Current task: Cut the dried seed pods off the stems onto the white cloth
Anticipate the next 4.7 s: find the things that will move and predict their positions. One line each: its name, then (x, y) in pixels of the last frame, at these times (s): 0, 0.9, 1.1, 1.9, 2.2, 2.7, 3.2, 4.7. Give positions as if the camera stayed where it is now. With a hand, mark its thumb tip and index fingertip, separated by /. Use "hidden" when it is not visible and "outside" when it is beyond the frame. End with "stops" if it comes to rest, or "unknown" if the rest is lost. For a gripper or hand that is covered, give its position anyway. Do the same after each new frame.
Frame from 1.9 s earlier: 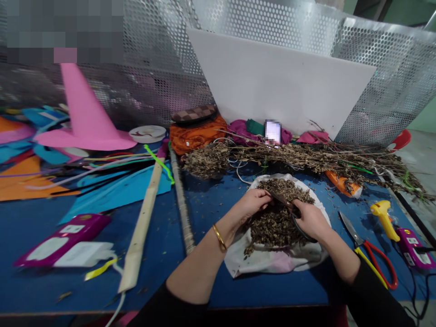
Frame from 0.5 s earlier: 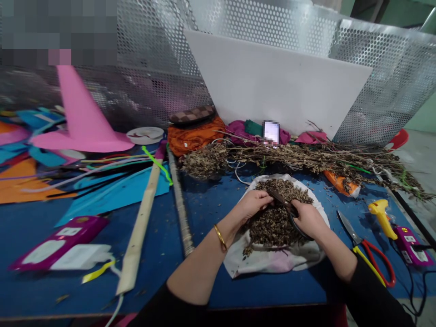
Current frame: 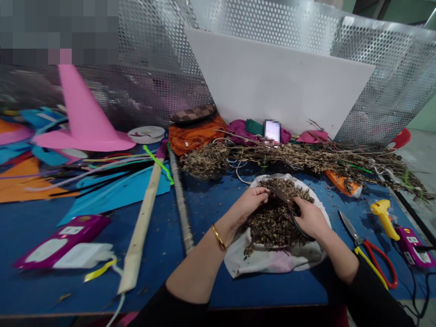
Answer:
left hand: (271, 196)/(272, 197) (274, 199)/(274, 201) (274, 200)/(273, 204) (274, 200)/(274, 204) (276, 201)/(275, 206) (276, 201)/(275, 206) (274, 197)/(274, 201) (275, 198)/(275, 206)

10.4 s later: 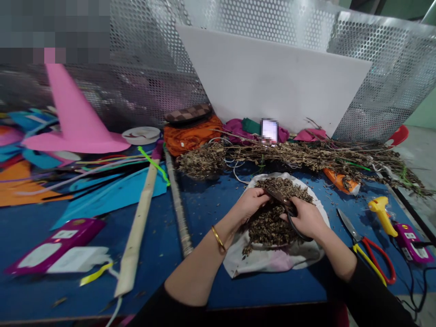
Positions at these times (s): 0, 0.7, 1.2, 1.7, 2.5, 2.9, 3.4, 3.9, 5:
right hand: (284, 214)/(290, 206) (285, 215)/(291, 208) (288, 214)/(292, 209) (283, 214)/(290, 205) (294, 214)/(291, 209) (292, 214)/(290, 207) (286, 213)/(291, 204) (286, 214)/(290, 206) (291, 214)/(291, 207)

